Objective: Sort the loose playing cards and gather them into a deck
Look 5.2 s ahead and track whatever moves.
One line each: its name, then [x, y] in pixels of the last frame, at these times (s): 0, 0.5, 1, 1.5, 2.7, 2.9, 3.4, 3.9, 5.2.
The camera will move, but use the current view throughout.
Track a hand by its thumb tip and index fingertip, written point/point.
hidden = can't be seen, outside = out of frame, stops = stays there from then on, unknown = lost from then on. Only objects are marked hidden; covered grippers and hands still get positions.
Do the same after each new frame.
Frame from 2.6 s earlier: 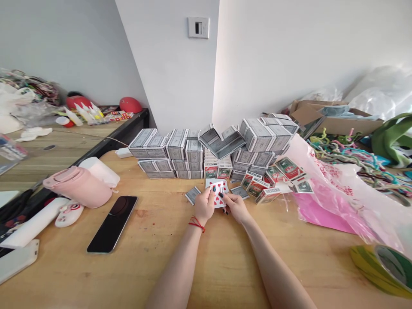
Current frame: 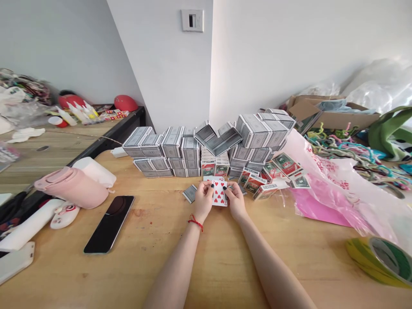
left hand: [214, 188]/[213, 185] [213, 189]/[216, 187] [213, 189]/[218, 191] [212, 191]/[219, 193] [216, 190]/[217, 198] [215, 190]/[217, 196] [215, 190]/[217, 192] [216, 188]/[217, 185] [213, 187]/[215, 188]
right hand: [225, 189]/[226, 187] [226, 190]/[225, 187] [226, 190]/[225, 189] [224, 191]/[223, 192] [219, 194]/[219, 197] [218, 194]/[219, 197] [217, 194]/[218, 196] [218, 192]/[219, 193] [221, 190]/[221, 191]

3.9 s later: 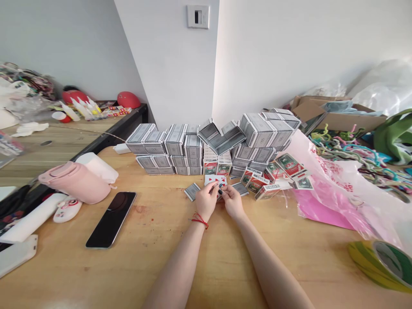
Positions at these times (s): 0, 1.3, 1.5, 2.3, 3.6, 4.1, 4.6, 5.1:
left hand: [218, 187]/[219, 183] [215, 186]/[217, 187] [216, 187]/[218, 188] [216, 184]/[220, 183] [213, 188]/[218, 187] [211, 188]/[217, 190] [206, 182]/[214, 184] [215, 186]/[214, 187]
right hand: [220, 191]/[221, 192] [223, 189]/[223, 190] [223, 190]/[223, 189] [229, 186]/[229, 188] [227, 189]/[226, 187] [225, 188]/[222, 190] [222, 191]/[222, 193] [221, 192]/[219, 193]

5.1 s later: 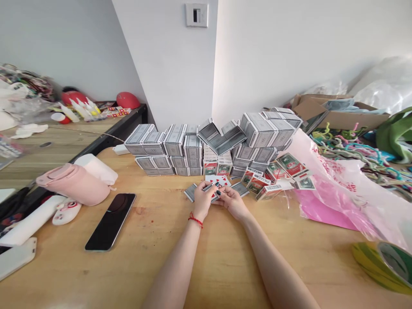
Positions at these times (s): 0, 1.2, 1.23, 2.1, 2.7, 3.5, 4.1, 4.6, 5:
red hearts playing card: [213, 191] [215, 194] [215, 194] [215, 195] [216, 196] [216, 196] [216, 194] [218, 196] [220, 185]
right hand: [221, 193]/[219, 194] [215, 194]/[215, 201] [215, 194]/[215, 200] [217, 193]/[216, 198] [217, 192]/[216, 200] [221, 190]/[223, 199] [220, 192]/[221, 200] [222, 190]/[225, 199] [228, 185]/[225, 188]

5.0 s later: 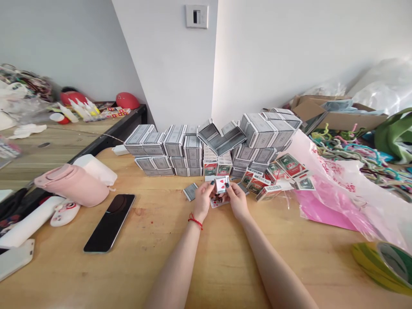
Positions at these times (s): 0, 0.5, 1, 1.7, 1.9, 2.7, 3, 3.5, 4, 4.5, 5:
red hearts playing card: [220, 185] [218, 188] [220, 187] [219, 187] [219, 187] [220, 189] [225, 196] [228, 187] [223, 188] stops
left hand: [213, 184]/[217, 188] [213, 185]/[212, 194] [218, 189]/[218, 186] [217, 188]/[217, 185] [217, 188]/[218, 184] [217, 185]/[222, 185] [222, 191]/[227, 191] [218, 188]/[218, 189] [224, 196]/[221, 195] [224, 197]/[224, 197] [224, 199]/[224, 199]
right hand: [228, 186]/[224, 189] [221, 191]/[223, 196] [225, 188]/[226, 179] [225, 190]/[222, 184] [226, 190]/[223, 183] [228, 188]/[225, 181] [225, 190]/[222, 187] [236, 184]/[235, 182] [232, 186]/[229, 183] [229, 188]/[223, 180] [228, 189]/[223, 179]

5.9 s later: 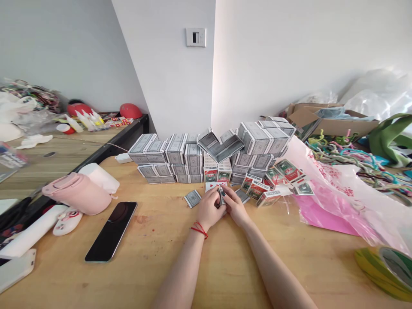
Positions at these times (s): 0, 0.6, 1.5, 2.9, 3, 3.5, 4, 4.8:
left hand: [221, 205]/[221, 207] [223, 206]/[222, 208] [218, 196]/[219, 190] [226, 205]/[223, 187] [225, 204]/[222, 187] [217, 201]/[220, 185] [218, 201]/[221, 186] [218, 202]/[223, 187]
right hand: [225, 195]/[222, 186] [226, 195]/[221, 189] [222, 202]/[228, 182] [231, 195]/[226, 184] [230, 193]/[225, 185] [225, 195]/[222, 202] [225, 195]/[222, 203] [226, 195]/[223, 193]

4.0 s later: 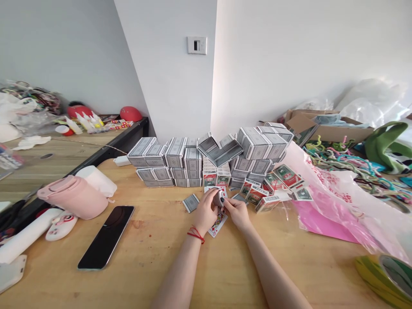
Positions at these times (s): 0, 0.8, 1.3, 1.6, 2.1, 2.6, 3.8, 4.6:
red hearts playing card: [220, 198] [220, 199] [221, 201] [219, 199] [220, 197] [219, 202] [218, 204] [219, 207]
left hand: [216, 207]/[220, 190] [216, 207]/[222, 192] [215, 207]/[222, 192] [214, 205]/[220, 190] [218, 207]/[222, 190] [219, 200]/[217, 196] [216, 198]/[217, 203] [216, 199]/[217, 210]
right hand: [224, 200]/[221, 208] [225, 200]/[222, 198] [227, 200]/[221, 198] [222, 205]/[219, 194] [222, 202]/[219, 199] [223, 198]/[221, 206] [222, 199]/[221, 210] [223, 200]/[225, 213]

